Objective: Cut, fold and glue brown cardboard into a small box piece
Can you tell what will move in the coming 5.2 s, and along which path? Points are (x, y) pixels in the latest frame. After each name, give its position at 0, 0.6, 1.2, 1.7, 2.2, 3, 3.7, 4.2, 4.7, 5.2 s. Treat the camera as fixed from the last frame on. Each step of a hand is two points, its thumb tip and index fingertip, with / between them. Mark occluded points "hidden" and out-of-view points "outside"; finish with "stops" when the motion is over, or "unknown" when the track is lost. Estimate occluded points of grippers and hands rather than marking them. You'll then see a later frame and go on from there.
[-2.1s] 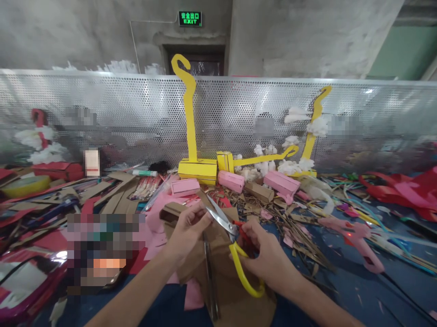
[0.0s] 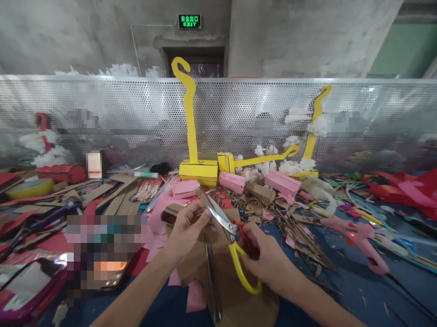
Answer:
narrow brown cardboard strip: (209, 211) (212, 212) (212, 213) (216, 225) (216, 223) (223, 231) (219, 230) (218, 229) (219, 227) (221, 231)
left hand: (213, 211)/(215, 210) (215, 214)/(217, 213) (218, 215)/(216, 217) (216, 215)/(216, 218) (216, 213)/(217, 213) (223, 218)/(223, 219) (222, 219)/(220, 221) (223, 219)/(220, 224) (221, 218)/(220, 220) (224, 221)/(223, 224)
right hand: (239, 254)/(241, 245) (233, 256)/(243, 245) (231, 263)/(241, 241) (235, 262)/(239, 249) (235, 262)/(241, 239) (235, 256)/(244, 249) (231, 265)/(240, 247) (232, 256)/(238, 247) (234, 266)/(241, 238) (235, 262)/(239, 243)

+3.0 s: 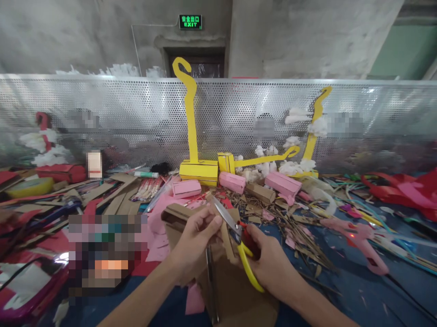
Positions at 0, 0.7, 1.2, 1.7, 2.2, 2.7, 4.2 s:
right hand: (235, 257)/(245, 249) (231, 266)/(240, 247) (232, 256)/(239, 248) (234, 267)/(241, 238) (235, 263)/(239, 243) (233, 259)/(242, 246) (236, 260)/(243, 236)

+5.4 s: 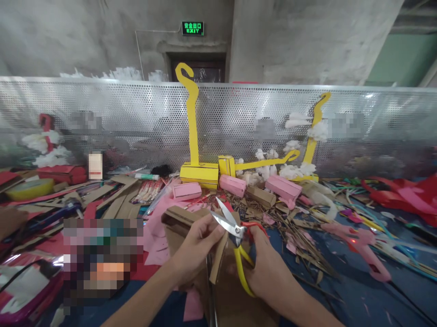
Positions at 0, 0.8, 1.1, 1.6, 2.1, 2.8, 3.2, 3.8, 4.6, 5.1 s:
scissors with yellow and red handles: (239, 241) (238, 241) (240, 236) (240, 240) (251, 227) (253, 226) (244, 235) (236, 243) (239, 244) (243, 242)
narrow brown cardboard strip: (221, 247) (221, 247) (221, 247) (223, 250) (221, 238) (220, 235) (218, 229) (221, 231) (223, 232) (224, 237)
left hand: (227, 227)/(231, 224) (228, 226)/(229, 229) (227, 228)/(229, 232) (230, 231)/(229, 238) (222, 219)/(215, 230) (219, 217)/(214, 228) (216, 212)/(213, 220) (216, 215)/(215, 220) (218, 215)/(218, 221) (224, 223)/(224, 230)
right hand: (237, 262)/(241, 236) (240, 254)/(242, 250) (238, 257)/(243, 240) (238, 253)/(247, 250) (243, 237)/(249, 232) (245, 235)/(253, 231) (241, 254)/(249, 243) (230, 272)/(242, 251) (240, 260)/(251, 254) (243, 255)/(245, 240)

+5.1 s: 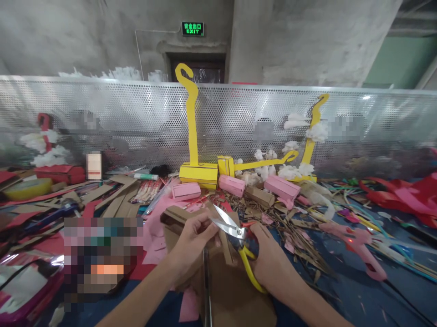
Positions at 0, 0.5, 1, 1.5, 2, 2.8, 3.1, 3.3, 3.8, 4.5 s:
narrow brown cardboard strip: (223, 236) (227, 243) (226, 240) (227, 248) (226, 248) (230, 252) (230, 251) (232, 258) stops
left hand: (223, 223)/(222, 229) (226, 226)/(226, 234) (223, 222)/(222, 227) (228, 228)/(225, 237) (226, 226)/(225, 231) (232, 234)/(232, 235) (230, 232)/(231, 235) (235, 239)/(235, 239) (235, 237)/(234, 243) (237, 241)/(236, 247)
right hand: (241, 255)/(244, 240) (245, 256)/(246, 246) (246, 250)/(248, 244) (245, 256)/(245, 247) (246, 252)/(249, 250) (245, 257)/(245, 248) (246, 254)/(247, 249) (248, 253)/(247, 244) (249, 255)/(249, 250) (246, 257)/(246, 245)

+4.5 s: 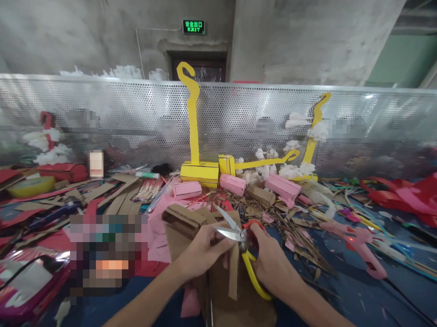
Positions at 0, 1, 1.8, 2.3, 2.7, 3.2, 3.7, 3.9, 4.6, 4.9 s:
scissors with yellow and red handles: (244, 243) (244, 244) (252, 228) (254, 226) (249, 232) (247, 235) (242, 242) (240, 244) stops
narrow brown cardboard strip: (234, 259) (234, 260) (226, 242) (222, 237) (218, 230) (216, 214) (211, 206) (212, 206) (209, 204) (208, 203)
left hand: (239, 239)/(237, 245) (241, 241)/(232, 257) (228, 224)/(221, 235) (225, 219)/(219, 232) (219, 214)/(218, 213) (221, 218)/(216, 216) (216, 211)/(210, 218) (225, 221)/(219, 218) (219, 219)/(217, 223) (218, 218)/(218, 220)
right hand: (247, 255)/(248, 244) (248, 256)/(249, 247) (242, 233)/(248, 230) (243, 231)/(249, 231) (240, 240)/(246, 235) (238, 241)/(246, 236) (236, 249)/(248, 246) (235, 253)/(248, 249) (231, 258)/(250, 253) (232, 257)/(252, 254)

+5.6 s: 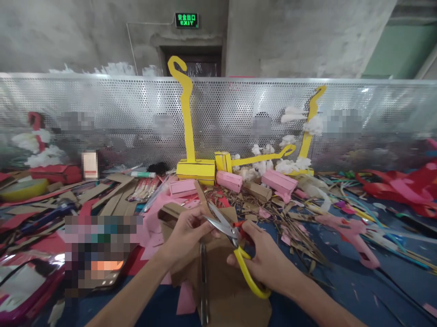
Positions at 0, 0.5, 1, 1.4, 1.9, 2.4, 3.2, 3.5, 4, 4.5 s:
left hand: (218, 221)/(219, 225) (220, 221)/(220, 225) (219, 221)/(218, 225) (218, 226)/(216, 230) (222, 225)/(219, 232) (221, 222)/(220, 224) (220, 222)/(221, 225) (216, 216)/(217, 211) (219, 224)/(222, 226) (217, 218)/(219, 218)
right hand: (229, 256)/(244, 246) (227, 255)/(247, 249) (230, 252)/(243, 243) (228, 255)/(242, 243) (227, 251)/(247, 248) (230, 247)/(244, 240) (229, 248)/(250, 250) (233, 243)/(250, 243) (227, 251)/(246, 248) (229, 248)/(248, 247)

